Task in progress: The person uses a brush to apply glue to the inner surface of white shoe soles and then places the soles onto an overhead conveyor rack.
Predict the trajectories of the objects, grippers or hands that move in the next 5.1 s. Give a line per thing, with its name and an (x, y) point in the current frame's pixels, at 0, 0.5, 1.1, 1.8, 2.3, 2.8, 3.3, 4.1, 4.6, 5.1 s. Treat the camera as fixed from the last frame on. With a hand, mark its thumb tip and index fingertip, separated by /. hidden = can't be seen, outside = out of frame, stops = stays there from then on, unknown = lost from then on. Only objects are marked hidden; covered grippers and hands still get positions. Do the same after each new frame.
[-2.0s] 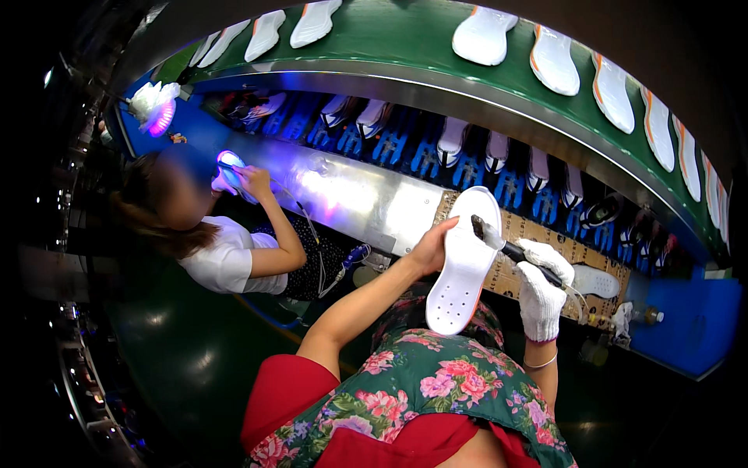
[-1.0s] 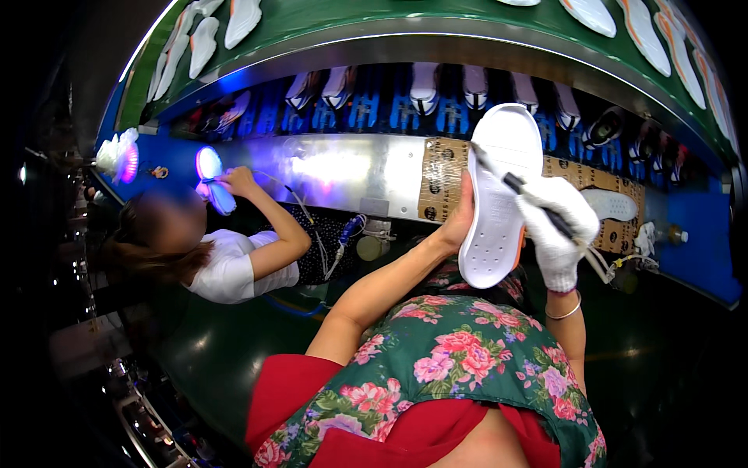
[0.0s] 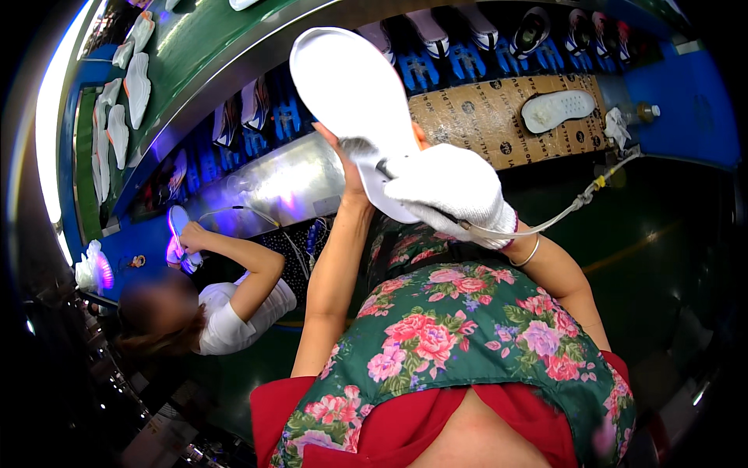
glue brush with feed tube: (392, 174) (401, 170) (396, 196) (397, 212) (431, 172) (434, 155) (423, 145) (426, 92) (416, 108) (395, 125)
white sole with orange trim: (362, 123) (338, 110) (358, 89) (426, 119) (415, 118) (397, 141) (394, 133) (414, 119) (401, 102) (378, 85)
left hand: (305, 130)/(395, 100) (284, 124)/(373, 85) (290, 86)/(392, 68) (408, 76)/(431, 95) (385, 70)/(426, 86) (389, 142)/(415, 139) (340, 151)/(402, 114) (384, 135)/(434, 114) (369, 116)/(429, 92) (334, 107)/(409, 75)
right hand: (412, 201)/(397, 187) (413, 208)/(402, 196) (414, 213)/(405, 202) (416, 224)/(408, 219) (445, 178)/(441, 162) (448, 167)/(447, 155) (440, 171)/(436, 152) (433, 142)/(434, 111) (428, 140)/(430, 114) (408, 162)/(402, 142)

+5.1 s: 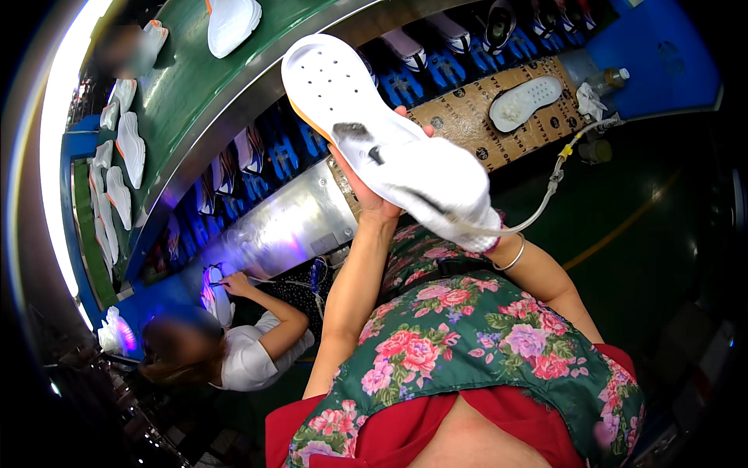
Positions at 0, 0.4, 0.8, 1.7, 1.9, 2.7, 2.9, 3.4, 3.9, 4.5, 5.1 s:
glue brush with feed tube: (379, 157) (368, 204) (369, 225) (372, 210) (363, 247) (356, 227) (376, 147) (351, 247) (374, 188) (380, 190) (377, 184)
white sole with orange trim: (356, 121) (327, 128) (322, 133) (362, 130) (363, 129) (320, 130) (336, 147) (297, 166) (138, 159) (138, 135) (138, 135)
white sole with orange trim: (131, 149) (131, 149) (131, 149) (131, 149) (131, 149) (131, 149) (131, 149) (131, 149) (131, 149) (144, 171) (149, 207)
left hand: (321, 148)/(383, 105) (298, 151)/(365, 104) (285, 160)/(348, 105) (284, 130)/(377, 105) (287, 128)/(372, 105) (271, 137)/(350, 106) (294, 153)/(356, 126) (269, 185)/(331, 147) (145, 187)/(167, 127) (173, 123)/(146, 135) (148, 259)/(143, 257)
right hand: (397, 188)/(388, 171) (389, 226)/(375, 216) (390, 232)/(381, 222) (396, 235)/(376, 231) (386, 256)/(373, 252) (376, 230)/(368, 217) (388, 155)/(381, 138) (371, 244)/(361, 234) (388, 187)/(383, 174) (391, 189)/(388, 175) (388, 182)/(384, 172)

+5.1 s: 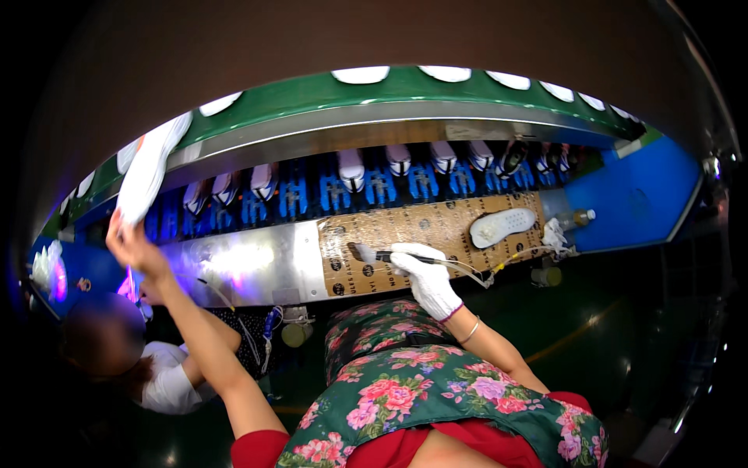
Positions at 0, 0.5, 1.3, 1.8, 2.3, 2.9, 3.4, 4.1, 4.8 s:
glue brush with feed tube: (387, 256) (368, 267) (392, 225) (401, 229) (355, 268) (358, 281) (360, 304) (355, 325) (350, 318)
white sole with orange trim: (150, 167) (304, 296) (376, 268) (371, 269) (343, 251) (326, 227) (318, 223) (331, 222) (377, 249)
left hand: (125, 219)/(119, 213) (237, 243)/(257, 229) (319, 256)/(393, 240) (324, 251)/(402, 238) (300, 238)/(353, 215) (273, 224)/(361, 210) (259, 218)/(338, 196) (273, 198)/(359, 188) (382, 206)/(397, 217)
right hand: (398, 257)/(395, 248) (384, 275)/(378, 258) (404, 248)/(403, 232) (408, 251)/(408, 235) (371, 294)/(363, 283) (370, 310)/(359, 302) (376, 326)/(372, 318) (371, 340)/(362, 335) (365, 335)/(356, 331)

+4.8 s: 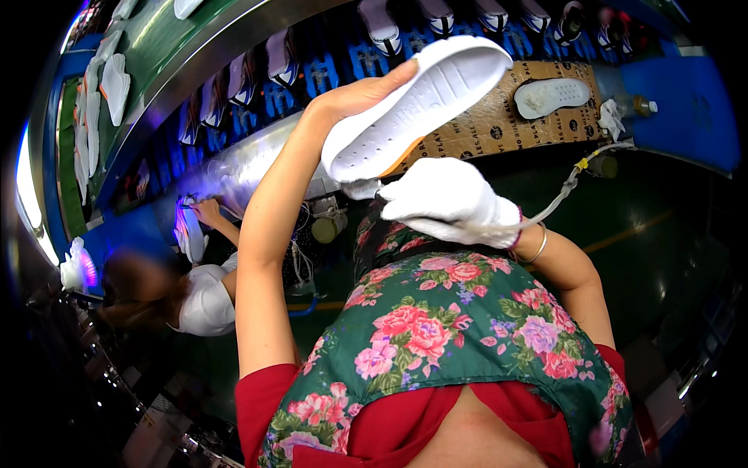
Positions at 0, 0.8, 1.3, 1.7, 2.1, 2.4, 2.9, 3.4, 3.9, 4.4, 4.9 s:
glue brush with feed tube: (386, 195) (434, 117) (416, 123) (418, 76) (418, 79) (407, 78) (404, 88) (375, 117) (374, 160) (374, 168) (364, 195)
white sole with orange trim: (414, 110) (394, 113) (380, 98) (389, 99) (415, 98) (408, 83) (375, 67) (351, 53) (339, 53) (366, 60) (383, 64)
left hand: (414, 59)/(436, 74) (400, 121)/(419, 121) (317, 128)/(390, 73) (344, 112)/(407, 78) (385, 110)/(436, 91) (381, 103)/(431, 85) (328, 91)/(399, 52) (309, 80)/(396, 46) (285, 85)/(372, 40) (286, 78)/(396, 43) (284, 75)/(400, 52)
right hand: (406, 216)/(392, 211) (450, 133)/(447, 117) (432, 157)/(425, 136) (440, 133)/(431, 96) (440, 124)/(441, 95) (427, 122)/(430, 95) (419, 125)/(417, 100) (388, 157)/(382, 140) (395, 183)/(390, 169) (391, 199)/(380, 189) (381, 222)/(370, 216)

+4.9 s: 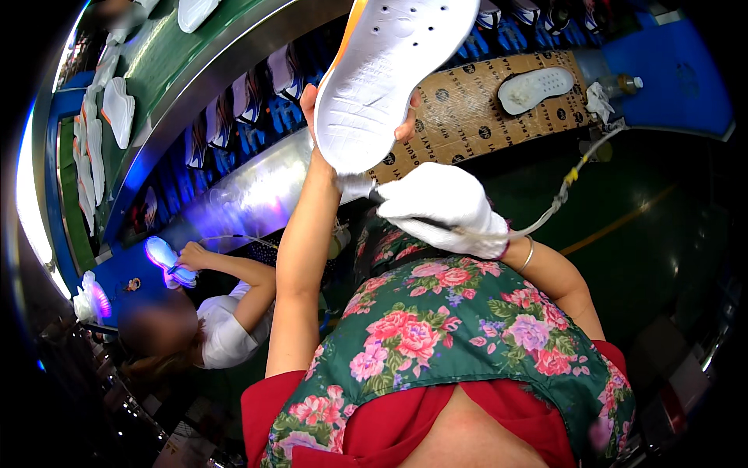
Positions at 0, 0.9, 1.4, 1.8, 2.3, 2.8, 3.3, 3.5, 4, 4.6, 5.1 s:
glue brush with feed tube: (380, 194) (372, 203) (366, 198) (438, 30) (356, 205) (420, 155) (405, 148) (408, 150) (400, 152) (402, 130) (368, 149)
white sole with orange trim: (383, 73) (408, 81) (364, 74) (381, 106) (345, 85) (225, 138) (145, 58) stops
white sole with orange trim: (117, 111) (117, 111) (117, 111) (117, 111) (117, 111) (117, 111) (117, 111) (117, 111) (123, 131) (131, 208) (340, 193)
left hand: (294, 90)/(397, 61) (295, 79)/(397, 62) (280, 81)/(383, 56) (323, 112)/(399, 94) (293, 101)/(360, 71) (190, 212)/(249, 102) (142, 128)/(172, 84) (169, 82)/(128, 110) (171, 56)/(128, 75) (139, 264)/(129, 269) (290, 133)/(315, 120)
right hand: (398, 219)/(388, 212) (396, 225)/(385, 216) (388, 209)/(381, 198) (451, 63)/(443, 41) (379, 217)/(367, 209) (434, 160)/(430, 144) (419, 147)/(414, 133) (421, 148)/(416, 136) (412, 148)/(408, 138) (417, 126)/(410, 113) (389, 162)/(381, 140)

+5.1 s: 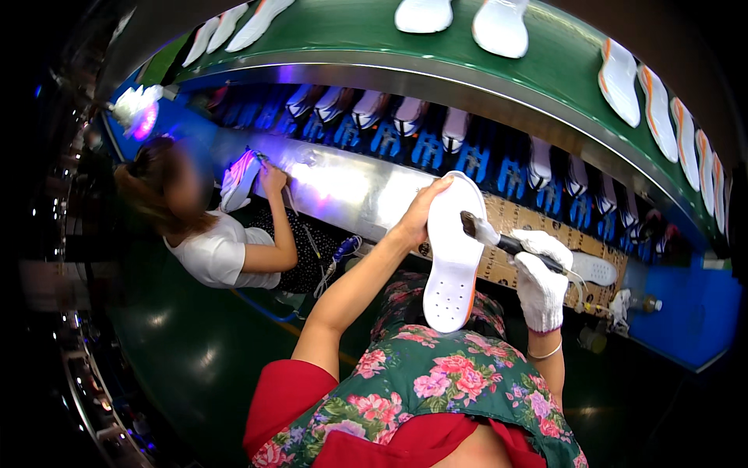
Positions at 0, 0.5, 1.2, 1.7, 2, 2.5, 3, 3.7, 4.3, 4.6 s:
glue brush with feed tube: (511, 245) (518, 230) (542, 206) (486, 223) (482, 228) (461, 257) (457, 253) (463, 254) (494, 251) (518, 230)
white sole with orange trim: (453, 252) (492, 229) (498, 231) (476, 207) (472, 192) (461, 173) (476, 174) (501, 210) (491, 201) (484, 213)
left hand: (445, 179)/(465, 185) (440, 197)/(515, 226) (450, 202)/(516, 230) (438, 182)/(484, 186) (421, 167)/(491, 192) (398, 151)/(482, 170) (421, 135)/(494, 179) (480, 158)/(504, 187) (477, 151)/(499, 182) (473, 202)/(490, 208)
right hand: (517, 262)/(523, 246) (521, 249)/(528, 234) (540, 226)/(547, 214) (483, 254)/(485, 239) (482, 262)/(481, 247) (463, 287)/(466, 273) (453, 283)/(452, 270) (463, 282)/(462, 269) (502, 262)/(505, 250) (518, 243)/(525, 233)

